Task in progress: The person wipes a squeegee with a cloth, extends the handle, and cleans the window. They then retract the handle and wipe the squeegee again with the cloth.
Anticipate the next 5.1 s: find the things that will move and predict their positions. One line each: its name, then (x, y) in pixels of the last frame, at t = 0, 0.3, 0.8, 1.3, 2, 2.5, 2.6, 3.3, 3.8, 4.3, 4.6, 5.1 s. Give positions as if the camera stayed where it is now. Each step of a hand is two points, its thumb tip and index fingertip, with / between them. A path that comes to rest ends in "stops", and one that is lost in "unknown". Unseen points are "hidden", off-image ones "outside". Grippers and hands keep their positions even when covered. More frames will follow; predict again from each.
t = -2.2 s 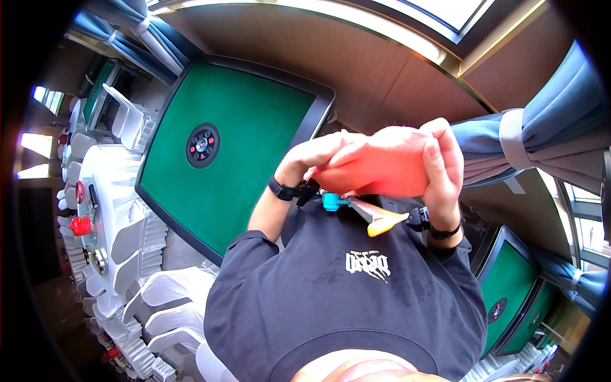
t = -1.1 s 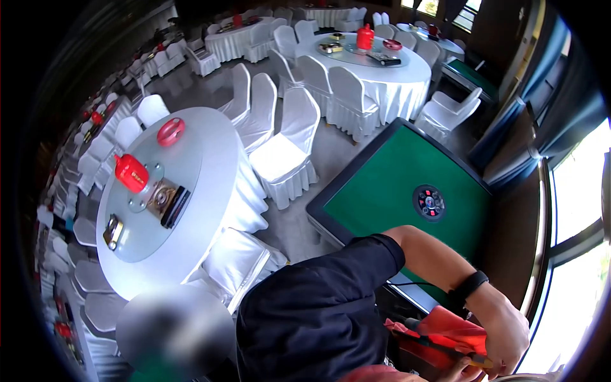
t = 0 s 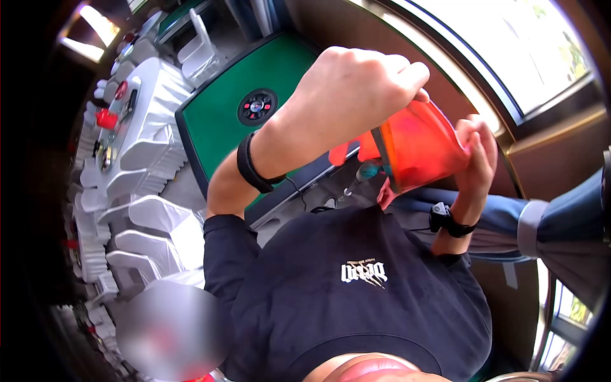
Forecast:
red cloth: (418, 145) (403, 135) (405, 144) (409, 126) (416, 168) (422, 134) (418, 134) (419, 129) (420, 122) (400, 115) (392, 123) (395, 121)
squeegee with telescopic pole: (372, 170) (396, 161) (413, 157) (382, 168) (380, 172) (385, 172) (384, 172) (388, 158) (399, 150) (384, 155) (370, 159) (367, 146)
left hand: (410, 89)/(397, 84) (444, 96)/(437, 84) (409, 130)/(408, 123) (481, 95)/(488, 84) (479, 155)/(491, 139) (429, 110)/(458, 92) (431, 92)/(460, 89) (447, 91)/(448, 80) (446, 94)/(441, 76) (419, 75)/(426, 60) (420, 87)/(410, 58) (419, 74)/(401, 54)
right hand: (472, 137)/(467, 124) (407, 129)/(414, 119) (425, 128)/(431, 112) (419, 138)/(428, 118) (417, 140)/(421, 128) (416, 139)/(428, 123) (418, 137)/(429, 109) (418, 145)/(425, 132) (371, 195)/(376, 193) (395, 147)/(419, 132) (364, 159)/(375, 156) (351, 148)/(371, 142)

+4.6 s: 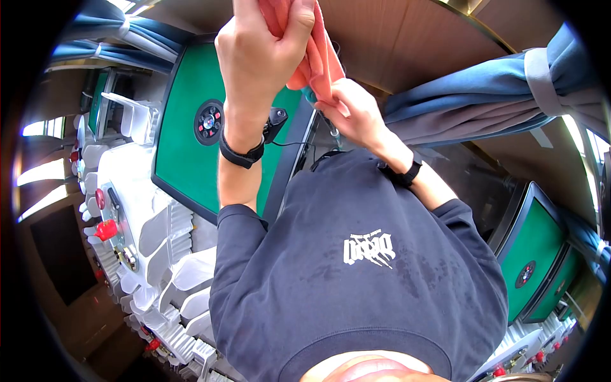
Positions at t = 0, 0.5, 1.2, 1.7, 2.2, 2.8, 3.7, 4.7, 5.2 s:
red cloth: (315, 53) (312, 47) (498, 37) (564, 114) hidden hidden hidden hidden hidden
squeegee with telescopic pole: (320, 107) (313, 93) (502, 73) (461, 135) (573, 84) hidden hidden hidden hidden
left hand: outside outside (271, 244)/(269, 237) (207, 306)/(192, 248) unknown
right hand: (321, 106)/(330, 97) (307, 102)/(322, 83) (505, 42)/(511, 38) unknown

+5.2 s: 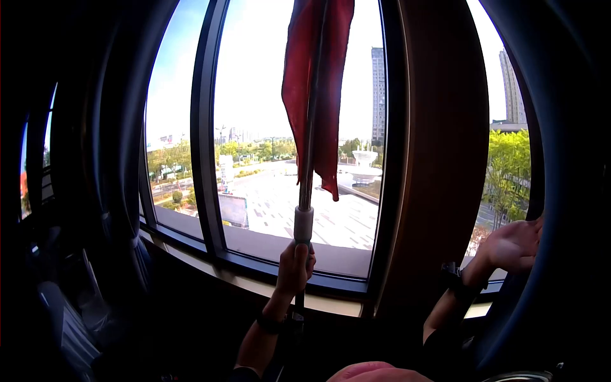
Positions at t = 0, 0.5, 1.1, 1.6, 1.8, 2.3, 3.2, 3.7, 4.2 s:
red cloth: (313, 86) (349, 34) (335, 23) (359, 10) (359, 15) (322, 11) (344, 2) outside outside
squeegee with telescopic pole: (305, 196) (334, 117) (340, 101) (345, 93) (345, 92) (346, 88) (363, 82) (383, 63) (361, 59)
blue-grey tied curtain: (568, 162) (540, 136) (432, 96) stops
left hand: (303, 241)/(311, 253) (332, 132)/(340, 153) (334, 58)/(346, 76) (342, 54)/(355, 74) (340, 52)/(357, 73) (373, 96)/(344, 74) (366, 101)/(356, 87) (377, 149)/(379, 147) (342, 155)/(360, 169)
right hand: (542, 260)/(559, 226) (506, 175)/(490, 150) (336, 267)/(324, 261) (322, 308)/(317, 287) (323, 286)/(312, 283) (340, 219)/(339, 216) (357, 67)/(376, 63) (374, 52)/(387, 54) (368, 46)/(376, 46)

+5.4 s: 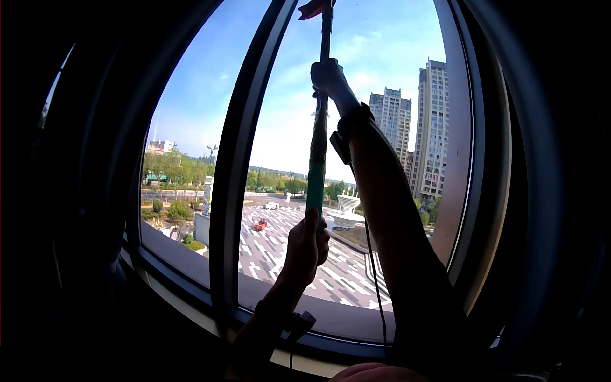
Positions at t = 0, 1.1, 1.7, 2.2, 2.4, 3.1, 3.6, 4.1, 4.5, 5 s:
red cloth: (313, 9) (450, 47) (481, 48) (307, 39) (276, 47) (402, 62) (484, 86) (503, 91) (452, 60) (239, 61)
squeegee with telescopic pole: (323, 95) (472, 142) (453, 136) (314, 136) (282, 148) (436, 178) (498, 197) (510, 202) (416, 188) (230, 192)
left hand: (312, 208)/(322, 229) (468, 254)/(464, 269) (430, 254)/(431, 269) (312, 258)/(319, 273) (283, 268)/(288, 284) (442, 315)/(442, 327) (484, 334)/(480, 344) (464, 367)/(459, 376) outside outside
right hand: (314, 64)/(319, 72) (461, 103)/(459, 119) (444, 100)/(444, 112) (306, 95)/(309, 107) (279, 106)/(278, 119) (425, 148)/(425, 160) (493, 180)/(488, 191) (504, 201)/(500, 214) (402, 201)/(401, 213) (218, 210)/(224, 224)

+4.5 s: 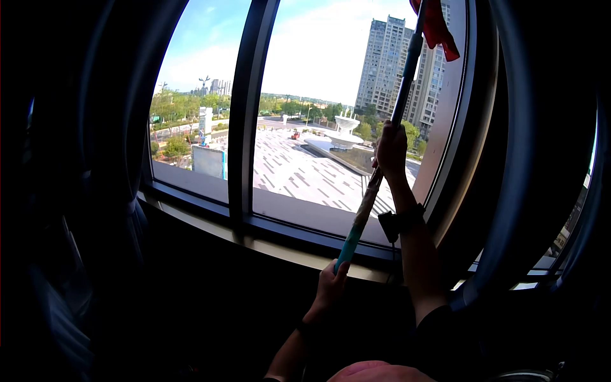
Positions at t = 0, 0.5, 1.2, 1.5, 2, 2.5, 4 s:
red cloth: (435, 27) (262, 20) (378, 59) (435, 98) (472, 106) (251, 104) (446, 163)
squeegee with telescopic pole: (397, 115) (260, 115) (397, 175) (447, 204) (444, 232) (261, 231) (442, 284)
left hand: (347, 263)/(345, 273) (261, 275)/(263, 286) (403, 327)/(399, 337) (435, 347)/(432, 354) (386, 377)/(378, 381) (287, 381)/outside outside
right hand: (387, 122)/(386, 131) (252, 129)/(255, 139) (403, 217)/(401, 222) (454, 249)/(451, 251) (431, 279)/(426, 286) (258, 271)/(260, 281) (425, 339)/(422, 345)

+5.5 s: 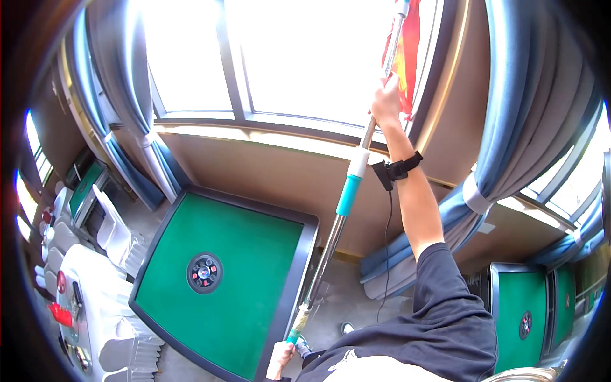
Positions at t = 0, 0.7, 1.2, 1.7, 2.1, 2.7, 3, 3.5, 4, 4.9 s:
red cloth: (406, 53) (214, 38) (232, 37) (335, 54) (399, 89) (380, 53) (297, 44) (232, 48) (264, 65) (389, 124)
squeegee with telescopic pole: (355, 177) (230, 159) (245, 171) (343, 204) (405, 237) (341, 222) (269, 193) (228, 171) (269, 205) (363, 268)
left hand: (292, 343)/(294, 352) (262, 327)/(273, 339) (274, 346)/(281, 361) (322, 372)/outside outside outside (253, 374)/outside (262, 357)/(267, 358) outside outside
right hand: (378, 76)/(380, 77) (217, 81)/(220, 83) (238, 81)/(241, 90) (334, 112)/(330, 117) (413, 136)/(406, 130) (365, 116)/(363, 116) (283, 99)/(289, 93) (221, 87)/(221, 96) (273, 98)/(270, 109) (398, 153)/(396, 159)

